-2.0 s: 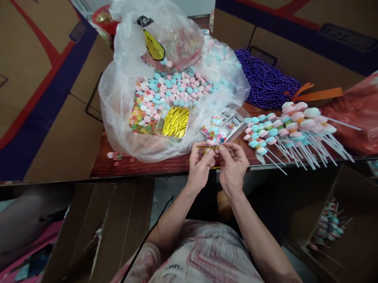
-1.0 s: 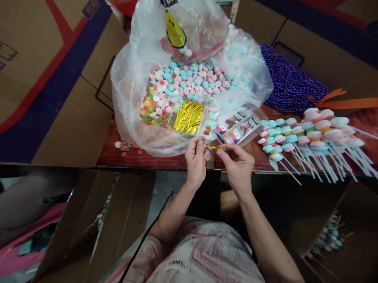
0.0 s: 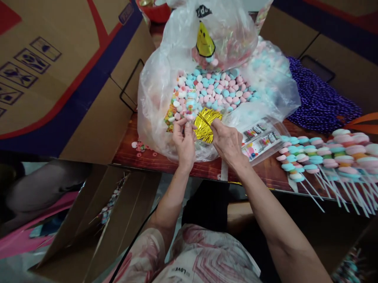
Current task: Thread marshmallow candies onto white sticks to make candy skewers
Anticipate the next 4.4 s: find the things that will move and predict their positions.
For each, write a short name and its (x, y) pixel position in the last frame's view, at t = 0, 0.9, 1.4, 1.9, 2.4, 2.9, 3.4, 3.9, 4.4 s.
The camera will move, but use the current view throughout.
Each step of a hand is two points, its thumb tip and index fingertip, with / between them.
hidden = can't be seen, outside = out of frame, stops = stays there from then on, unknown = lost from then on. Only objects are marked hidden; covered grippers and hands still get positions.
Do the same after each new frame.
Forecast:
wrapped blue marshmallow skewer: (190, 105) (238, 136) (269, 164) (278, 171) (278, 164) (310, 210) (327, 217) hidden hidden
gold twist tie: (204, 120) (219, 146) (255, 181) (259, 188) (281, 196) (309, 206) hidden hidden hidden
clear printed candy wrapper: hidden hidden hidden hidden hidden hidden hidden (254, 155) (286, 183)
left hand: (191, 120)/(190, 122) (228, 151)/(226, 151) (266, 179)/(252, 179) (269, 185)/(261, 180) (280, 188)/(267, 184) (299, 198)/(296, 219) (338, 245)/(321, 242) (257, 146)/(259, 147) (288, 180)/(277, 174)
right hand: (213, 128)/(210, 128) (229, 154)/(229, 160) (259, 179)/(258, 184) (264, 183)/(264, 188) (271, 190)/(260, 185) (315, 215)/(308, 218) (308, 248)/(299, 242) (346, 259)/(339, 255) (284, 189)/(278, 187)

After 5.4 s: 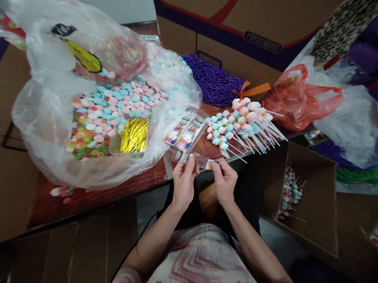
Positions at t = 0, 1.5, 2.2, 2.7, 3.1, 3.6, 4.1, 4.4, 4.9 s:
clear printed candy wrapper: (195, 160) (175, 144) (167, 143) (173, 148) (174, 146) (171, 147) (171, 146) (170, 145) (175, 146)
pink marshmallow skewer: hidden (221, 139) (205, 154) (201, 158) (196, 155) (190, 156) (187, 156) stops
left hand: (195, 157)/(195, 160) (165, 135)/(166, 138) (162, 137)/(165, 139) (164, 140)/(166, 137) (167, 142)/(170, 139) (165, 142)/(165, 143) (178, 146)/(178, 146) (175, 144)/(178, 144) (182, 146)/(184, 147)
right hand: (211, 162)/(210, 172) (244, 155)/(241, 154) (231, 169)/(228, 168) (225, 170)/(223, 169) (216, 172)/(214, 173) (210, 174)/(208, 176) (207, 174)/(203, 176) (206, 172)/(203, 177) (201, 175)/(200, 182)

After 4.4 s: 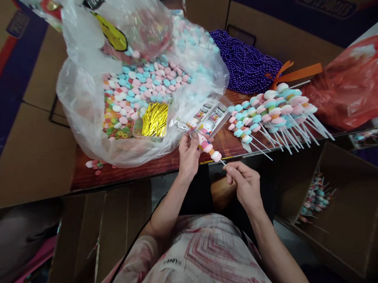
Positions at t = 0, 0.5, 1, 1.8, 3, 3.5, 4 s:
clear printed candy wrapper: (192, 133) (197, 135) (197, 136) (206, 141) (114, 132) (143, 122) (203, 132)
pink marshmallow skewer: (207, 147) (206, 147) (206, 148) (205, 139) (116, 135) (144, 126) (202, 134)
gold twist tie: hidden hidden hidden hidden hidden (154, 134) (192, 148)
left hand: (199, 133)/(199, 133) (205, 135)/(205, 137) (201, 134)/(208, 139) (215, 147)/(215, 147) (126, 145)/(133, 147) (146, 140)/(149, 144) unknown
right hand: (227, 166)/(223, 170) (221, 168)/(219, 175) (221, 168)/(219, 176) (214, 158)/(214, 165) (153, 121)/(153, 125) (158, 133)/(160, 138) (197, 150)/(202, 157)

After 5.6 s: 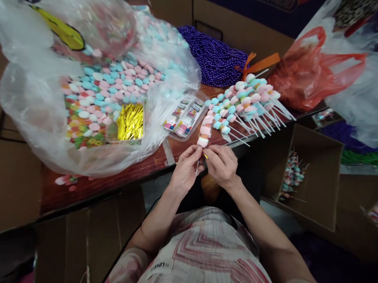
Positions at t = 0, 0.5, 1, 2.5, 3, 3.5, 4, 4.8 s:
clear printed candy wrapper: (206, 128) (233, 152) (271, 161) hidden hidden hidden hidden hidden
pink marshmallow skewer: (206, 130) (233, 154) (271, 163) hidden hidden hidden hidden hidden
clear printed candy wrapper: hidden hidden hidden (220, 154) (220, 153) (208, 152) (199, 150) (188, 139)
left hand: (206, 149)/(201, 151) (220, 151)/(225, 168) (260, 173)/(260, 172) (206, 143)/(214, 146) (206, 155)/(222, 169) (210, 153)/(208, 154) (198, 144)/(196, 148) (179, 132)/(176, 135)
right hand: (207, 153)/(201, 152) (238, 157)/(234, 161) (262, 183)/(258, 184) (221, 154)/(220, 158) (227, 152)/(226, 158) (221, 156)/(224, 165) (217, 151)/(222, 165) (235, 122)/(234, 126)

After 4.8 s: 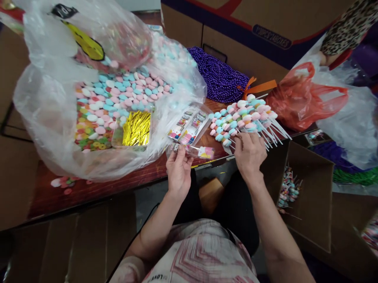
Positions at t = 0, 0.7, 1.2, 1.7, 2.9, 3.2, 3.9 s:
clear printed candy wrapper: (193, 150) (184, 143) (183, 146) (185, 148) (194, 151) (185, 149) (164, 147)
pastel multicolored marshmallow skewer: hidden (226, 140) (214, 158) (207, 157) (194, 151) (186, 150) (163, 146)
left hand: (185, 143)/(181, 145) (172, 136)/(173, 139) (179, 137)/(178, 140) (183, 141)/(182, 142) (200, 154)/(201, 155) (192, 151)/(194, 151) (182, 158)/(190, 149)
right hand: (237, 137)/(235, 140) (240, 153)/(237, 156) (235, 169)/(231, 170) (224, 170)/(219, 171) (207, 167)/(208, 174) (205, 171)/(205, 178) (181, 158)/(185, 171)

